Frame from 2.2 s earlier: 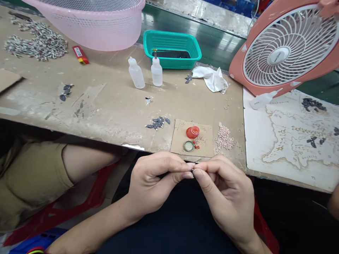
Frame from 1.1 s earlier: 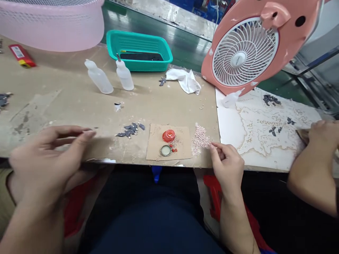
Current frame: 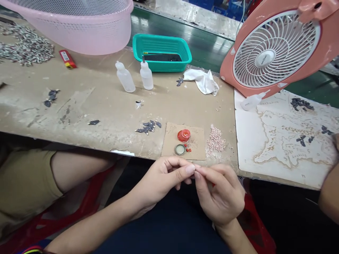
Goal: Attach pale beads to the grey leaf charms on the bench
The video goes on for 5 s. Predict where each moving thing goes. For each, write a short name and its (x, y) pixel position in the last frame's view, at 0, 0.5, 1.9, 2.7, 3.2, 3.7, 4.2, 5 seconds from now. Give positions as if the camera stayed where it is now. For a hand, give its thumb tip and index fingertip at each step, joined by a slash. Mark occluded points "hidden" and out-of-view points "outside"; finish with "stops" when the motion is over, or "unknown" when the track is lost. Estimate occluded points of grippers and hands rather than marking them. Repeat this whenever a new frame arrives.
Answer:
grey leaf charm: hidden hidden hidden (163, 151) (178, 164) (180, 165) (180, 167) hidden
left hand: (197, 168)/(195, 178) (184, 164)/(180, 178) (140, 133)/(139, 133) (154, 151)/(152, 149) (173, 166)/(169, 165) (176, 167)/(172, 165) (178, 167)/(173, 167) (149, 136)/(147, 134)
right hand: (198, 173)/(196, 169) (188, 170)/(185, 168) (190, 135)/(190, 138) (192, 140)/(192, 146) (181, 163)/(178, 166) (182, 165)/(179, 166) (182, 169)/(181, 169) (202, 153)/(200, 147)

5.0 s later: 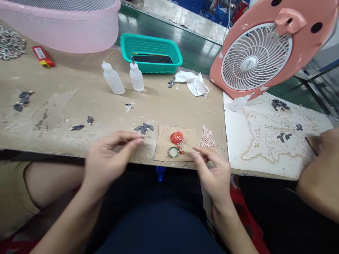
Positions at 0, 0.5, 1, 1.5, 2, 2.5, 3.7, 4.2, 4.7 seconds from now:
left hand: (141, 141)/(140, 139) (113, 124)/(111, 115) (134, 137)/(136, 130) (129, 133)/(129, 129) (131, 133)/(131, 129) (135, 133)/(134, 130) (183, 170)/(181, 178) (143, 132)/(143, 129) (135, 128)/(135, 128)
right hand: (196, 156)/(194, 149) (216, 147)/(214, 146) (218, 148)/(217, 149) (215, 147)/(215, 149) (222, 151)/(221, 148) (218, 149)/(216, 149) (187, 172)/(184, 171) (190, 150)/(190, 154) (183, 139)/(183, 141)

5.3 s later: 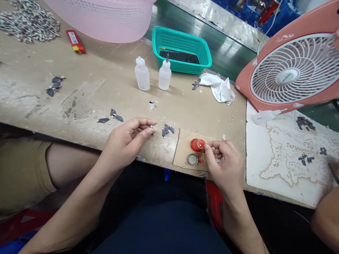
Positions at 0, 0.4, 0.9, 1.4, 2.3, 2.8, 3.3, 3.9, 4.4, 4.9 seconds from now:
grey leaf charm: (152, 127) (169, 148) (194, 170) (195, 173) (192, 170) (194, 171) (193, 175) (195, 173) (194, 175) (194, 172)
left hand: (154, 129)/(156, 124) (169, 149)/(166, 146) (195, 180)/(195, 174) (203, 183)/(203, 179) (203, 181)/(203, 180) (207, 181)/(203, 180) (200, 180)/(202, 186) (200, 181)/(201, 184) (203, 183)/(199, 185) (204, 182)/(198, 180)
right hand: (208, 146)/(206, 148) (213, 150)/(210, 153) (206, 174)/(204, 176) (207, 177)/(205, 179) (204, 176)/(201, 179) (209, 180)/(207, 179) (207, 184)/(205, 185) (211, 183)/(212, 181) (208, 181)/(207, 188) (206, 181)/(205, 184)

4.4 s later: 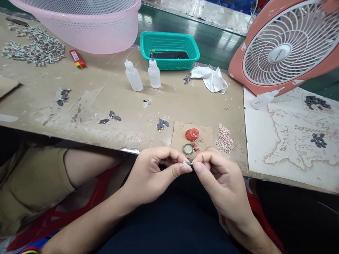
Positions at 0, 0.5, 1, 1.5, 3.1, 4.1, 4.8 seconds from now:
grey leaf charm: (190, 164) (190, 161) (192, 158) (189, 158) (104, 106) stops
right hand: (194, 164)/(194, 171) (194, 164)/(193, 167) (193, 164)/(193, 170) (192, 164)/(192, 171) (237, 139)/(233, 139) (213, 164)/(210, 163) (206, 139)/(203, 140)

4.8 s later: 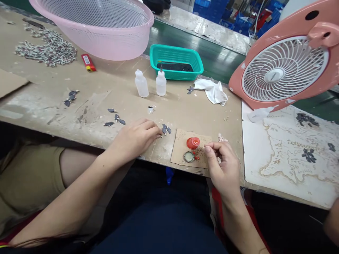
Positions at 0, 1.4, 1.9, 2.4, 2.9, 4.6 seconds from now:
grey leaf charm: hidden (181, 154) (193, 169) (192, 169) (192, 169) hidden
left hand: (159, 133)/(160, 134) (176, 155)/(173, 153) (192, 172)/(192, 166) (193, 174)/(193, 169) (191, 175)/(195, 174) (133, 119)/(132, 112)
right hand: (207, 148)/(205, 149) (207, 152)/(203, 152) (200, 169)/(196, 168) (198, 169)/(194, 168) (197, 171)/(194, 172) (235, 154)/(233, 153)

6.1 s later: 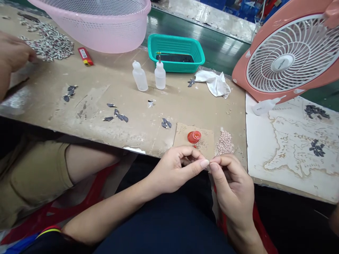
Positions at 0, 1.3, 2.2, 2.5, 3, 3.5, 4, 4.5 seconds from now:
grey leaf charm: hidden (163, 130) (171, 136) (180, 144) (187, 150) (196, 160) stops
left hand: (211, 162)/(207, 169) (165, 128)/(166, 125) (170, 137)/(170, 132) (178, 145)/(179, 140) (186, 154)/(187, 147) (196, 163)/(198, 157) (197, 163)/(200, 157) (196, 164)/(201, 160)
right hand: (213, 164)/(210, 167) (203, 136)/(202, 139) (207, 136)/(206, 141) (207, 142)/(205, 147) (212, 150)/(210, 154) (204, 160)/(199, 163) (204, 162)/(200, 164) (201, 163)/(198, 166)

